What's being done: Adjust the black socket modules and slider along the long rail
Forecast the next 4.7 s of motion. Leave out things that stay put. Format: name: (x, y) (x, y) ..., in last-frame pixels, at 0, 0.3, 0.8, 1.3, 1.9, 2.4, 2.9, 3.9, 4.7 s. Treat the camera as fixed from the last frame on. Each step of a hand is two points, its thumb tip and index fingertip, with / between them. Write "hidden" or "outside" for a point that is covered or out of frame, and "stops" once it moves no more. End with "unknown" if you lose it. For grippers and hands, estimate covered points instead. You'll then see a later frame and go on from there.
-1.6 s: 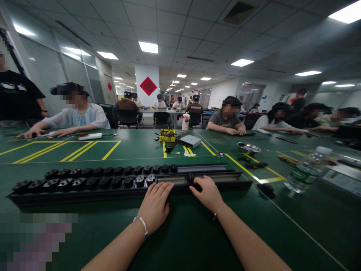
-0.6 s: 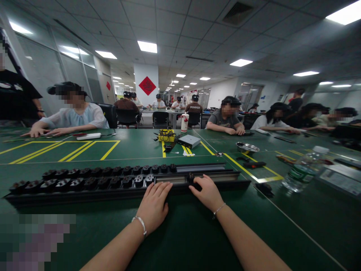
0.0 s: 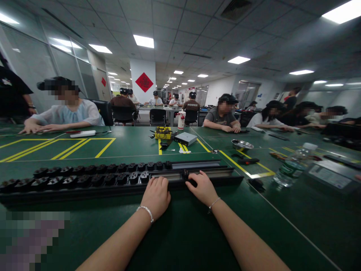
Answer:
left hand: (167, 191)/(169, 186) (178, 187)/(178, 184) (178, 185)/(180, 183) (178, 189)/(181, 179) stops

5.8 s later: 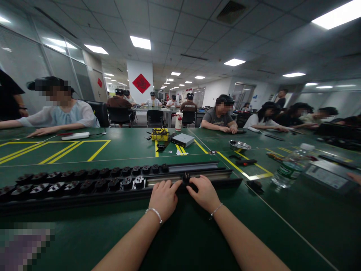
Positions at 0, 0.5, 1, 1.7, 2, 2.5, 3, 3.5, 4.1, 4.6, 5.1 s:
left hand: (174, 195)/(182, 182) (174, 195)/(182, 182) (175, 196)/(182, 181) (179, 199)/(185, 183) (179, 198)/(185, 182) (179, 199)/(183, 183) (179, 199)/(184, 183) (179, 198)/(184, 183) (180, 198)/(184, 182) (181, 201)/(184, 181) (187, 200)/(184, 178)

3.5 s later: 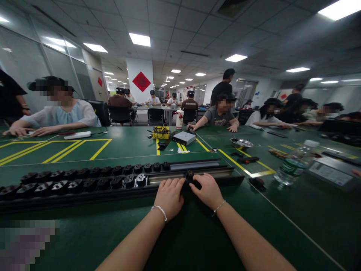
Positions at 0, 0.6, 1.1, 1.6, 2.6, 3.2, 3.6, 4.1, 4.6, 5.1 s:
left hand: (181, 196)/(186, 180) (182, 196)/(186, 180) (183, 198)/(185, 179) (188, 197)/(185, 176) unknown

